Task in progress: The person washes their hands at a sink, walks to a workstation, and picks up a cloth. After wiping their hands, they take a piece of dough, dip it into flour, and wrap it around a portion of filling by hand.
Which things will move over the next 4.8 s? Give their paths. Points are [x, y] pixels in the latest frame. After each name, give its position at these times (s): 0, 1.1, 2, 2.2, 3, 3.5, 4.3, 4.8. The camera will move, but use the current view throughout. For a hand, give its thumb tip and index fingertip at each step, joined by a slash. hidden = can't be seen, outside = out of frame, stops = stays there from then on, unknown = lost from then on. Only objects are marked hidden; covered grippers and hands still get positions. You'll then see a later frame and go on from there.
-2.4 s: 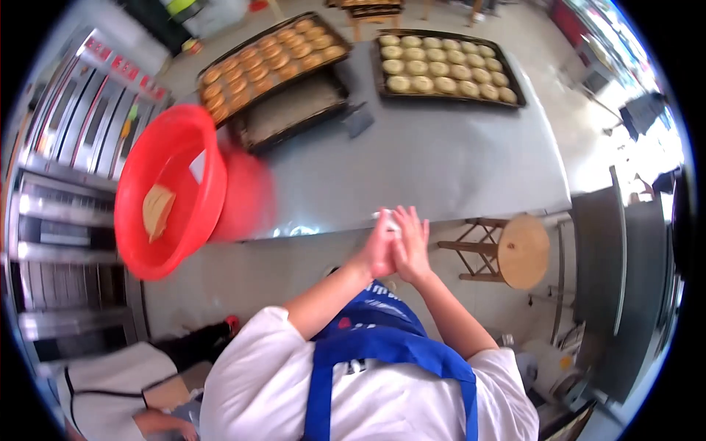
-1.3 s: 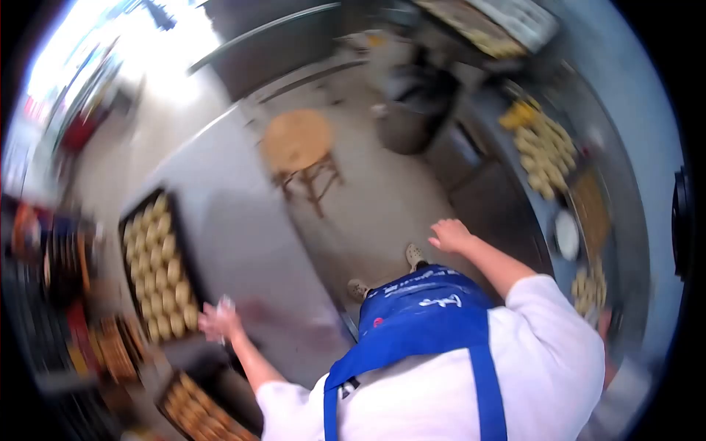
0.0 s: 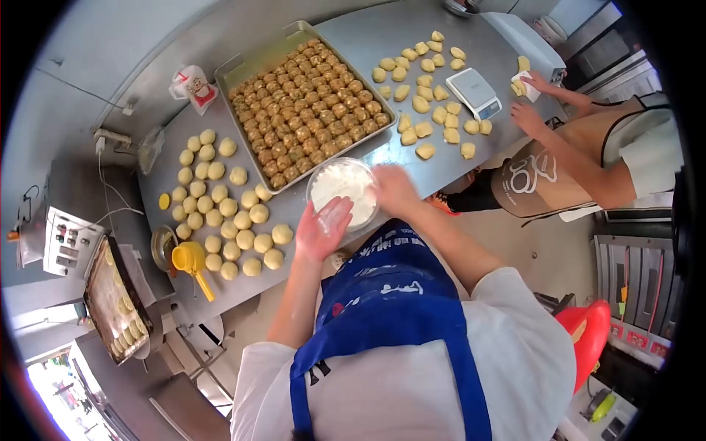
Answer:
pale yellow dough piece: hidden [328, 227] [321, 180] [332, 187] [307, 155] [300, 142] [325, 161] [317, 167]
brown filling ball: hidden hidden hidden hidden [308, 40] [294, 47] [326, 160] [320, 167]
left hand: [310, 203]/[338, 197] [310, 229]/[322, 217] [268, 173]/[315, 139] [276, 174]/[312, 146] [295, 151]/[303, 148] [293, 137]/[296, 137] [308, 168]/[320, 153] [306, 169]/[313, 150]
right hand: [374, 194]/[373, 178] [336, 220]/[325, 213] [301, 164]/[280, 149] [296, 161]/[302, 165] [306, 40]/[307, 33] [294, 51]/[299, 41] [325, 182]/[306, 162] [324, 157]/[304, 153]

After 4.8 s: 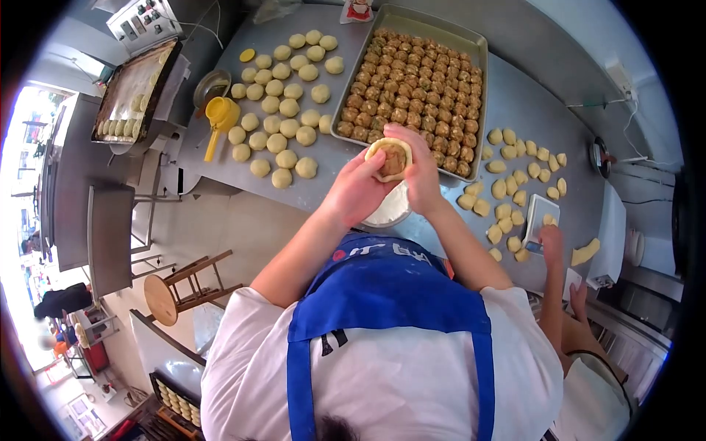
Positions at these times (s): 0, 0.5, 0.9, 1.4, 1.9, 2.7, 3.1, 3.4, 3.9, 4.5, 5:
pale yellow dough piece: [388, 159] [382, 157] [373, 159] [380, 159] [316, 179] [227, 153] stops
pale yellow dough piece: hidden hidden hidden hidden hidden [481, 206] [481, 206] [481, 203] [438, 195] [359, 195] [354, 191]
left hand: [379, 151]/[399, 143] [380, 152]/[390, 139] [370, 157]/[378, 139] [353, 157]/[359, 131] [282, 156]/[313, 146] [234, 146]/[226, 142] [365, 165]/[390, 182] [351, 163]/[373, 170] [341, 173]/[360, 174] [356, 172]/[373, 177] [354, 165]/[368, 168]
right hand: [402, 159]/[391, 139] [389, 149]/[375, 140] [376, 148]/[364, 147] [368, 149]/[353, 138] [295, 194]/[289, 161] [363, 221]/[369, 198] [370, 215]/[374, 190] [482, 204]/[493, 189] [441, 200]/[451, 187] [401, 195]/[404, 183] [485, 173]/[487, 174]

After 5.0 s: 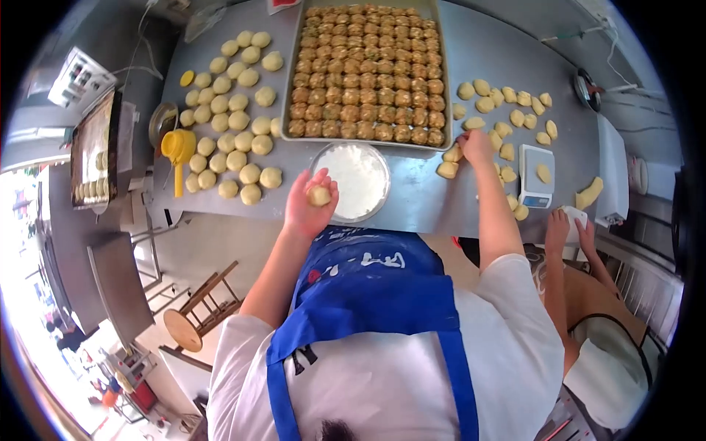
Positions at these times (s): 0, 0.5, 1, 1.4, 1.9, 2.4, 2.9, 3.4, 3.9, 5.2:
pale yellow dough piece: [319, 195] [314, 178] [308, 191] [303, 202] [301, 128] [296, 153] [301, 116] [324, 155] [282, 177] [253, 181]
brown filling ball: hidden hidden hidden hidden outside [306, 4] [279, 20] [288, 167] hidden [221, 216]
left hand: [308, 172]/[324, 170] [290, 155]/[308, 151] [223, 165]/[292, 134] [247, 158]/[311, 144] [231, 119]/[293, 88] [280, 135]/[290, 135] [283, 103]/[294, 102] [306, 147]/[326, 138] [254, 196]/[266, 172] [240, 203]/[237, 178]
right hand: [461, 136]/[464, 136] [308, 200]/[305, 185] [251, 210]/[238, 141] [277, 150]/[270, 153] [295, 124]/[298, 104] [306, 11]/[313, 2] [293, 41]/[296, 29] [312, 172]/[308, 136] [258, 207]/[253, 171] [250, 182]/[232, 174]

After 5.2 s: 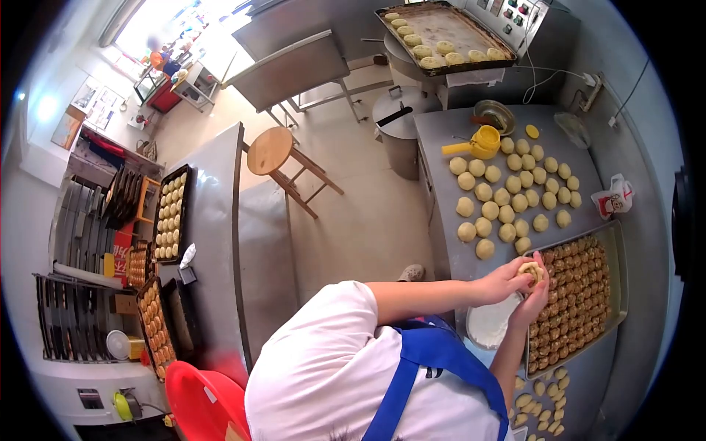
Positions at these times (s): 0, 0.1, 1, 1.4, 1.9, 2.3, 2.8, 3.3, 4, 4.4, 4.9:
pale yellow dough piece: [531, 273] [527, 277] [520, 277] [517, 277] [484, 245] [465, 181] [453, 188] stops
pale yellow dough piece: hidden hidden hidden hidden hidden hidden [538, 384] [526, 383] [516, 325] [529, 322] [548, 317]
left hand: [532, 279]/[538, 265] [529, 282]/[536, 270] [532, 280]/[537, 264] [524, 269]/[532, 269] [484, 215]/[493, 229] [470, 192]/[463, 186] [522, 308]/[521, 336] [508, 304]/[515, 317] [493, 278]/[501, 289] [517, 279]/[519, 302] [542, 274]/[555, 285]
right hand: [542, 281]/[538, 259] [538, 281]/[534, 262] [533, 276]/[529, 263] [531, 280]/[523, 264] [494, 270]/[510, 254] [479, 346]/[489, 331] [502, 363]/[513, 356] [518, 379]/[527, 383] [497, 328]/[508, 321] [512, 305]/[531, 284] [553, 299]/[546, 266]

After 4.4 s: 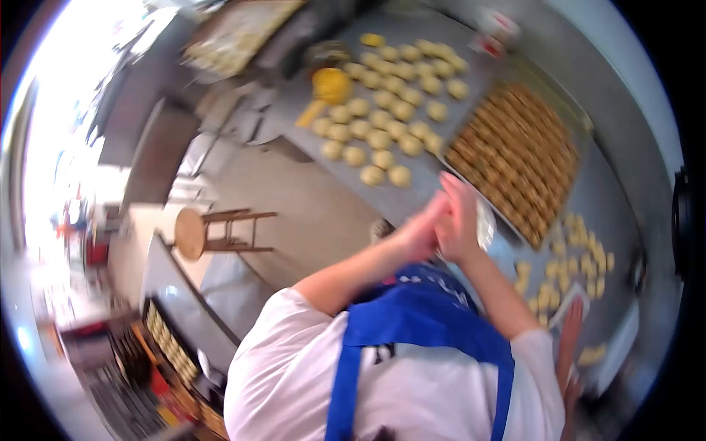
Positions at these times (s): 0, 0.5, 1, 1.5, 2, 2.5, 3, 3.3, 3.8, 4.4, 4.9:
pale yellow dough piece: [476, 222] [484, 211] [496, 195] [508, 183] [499, 185] [502, 203] [474, 193] [472, 198] [484, 179] [481, 177] [489, 182]
brown filling ball: hidden hidden hidden [578, 147] [580, 147] [501, 205] [480, 196] [476, 196] [484, 182] [489, 182] [493, 183]
left hand: [432, 190]/[456, 207] [441, 174]/[471, 170] [467, 144]/[511, 170] [490, 177]/[497, 183] [490, 183]/[489, 185] [503, 196]/[509, 198] [471, 186]/[482, 186] [466, 181]/[479, 178] [477, 171]/[492, 159] [479, 180]/[490, 162] [478, 176]/[485, 154]
right hand: [437, 225]/[444, 188] [472, 191]/[445, 159] [488, 199]/[497, 176] [578, 143]/[581, 142] [581, 145]/[588, 145] [488, 215]/[502, 183] [462, 200]/[472, 180] [470, 192]/[469, 169] [488, 183]/[501, 154] [496, 175]/[484, 164] [501, 171]/[481, 165]

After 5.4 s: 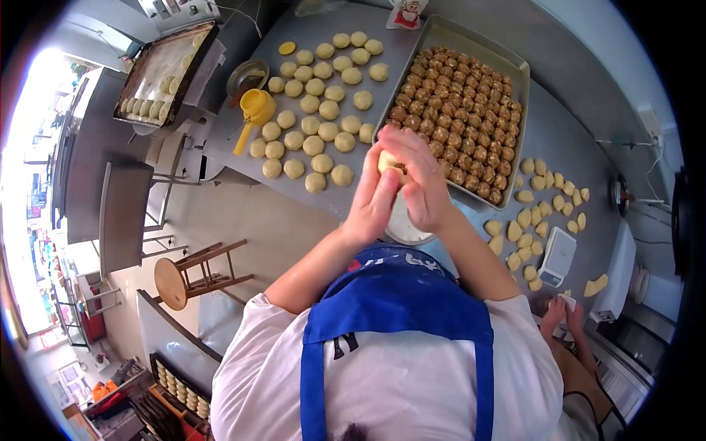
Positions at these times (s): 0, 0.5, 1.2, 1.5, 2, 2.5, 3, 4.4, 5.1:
pale yellow dough piece: [392, 165] [378, 185] [308, 118] [285, 99] stops
pale yellow dough piece: [493, 227] [493, 227] [493, 227] [493, 227] [491, 227] [484, 227] [416, 208] [399, 189] [397, 151]
left hand: [395, 170]/[398, 138] [349, 146]/[377, 144] [313, 102]/[302, 91] [406, 174]/[429, 188] [386, 200]/[402, 202] [362, 207]/[377, 206] [359, 202]/[375, 203] [371, 136]/[411, 137] [402, 131]/[405, 137]
right hand: [413, 165]/[397, 148] [363, 179]/[353, 156] [406, 227]/[414, 209] [410, 231]/[419, 216] [497, 229]/[502, 221] [486, 232]/[489, 227] [415, 218]/[416, 207] [398, 122]/[367, 129] [449, 46]/[454, 43]

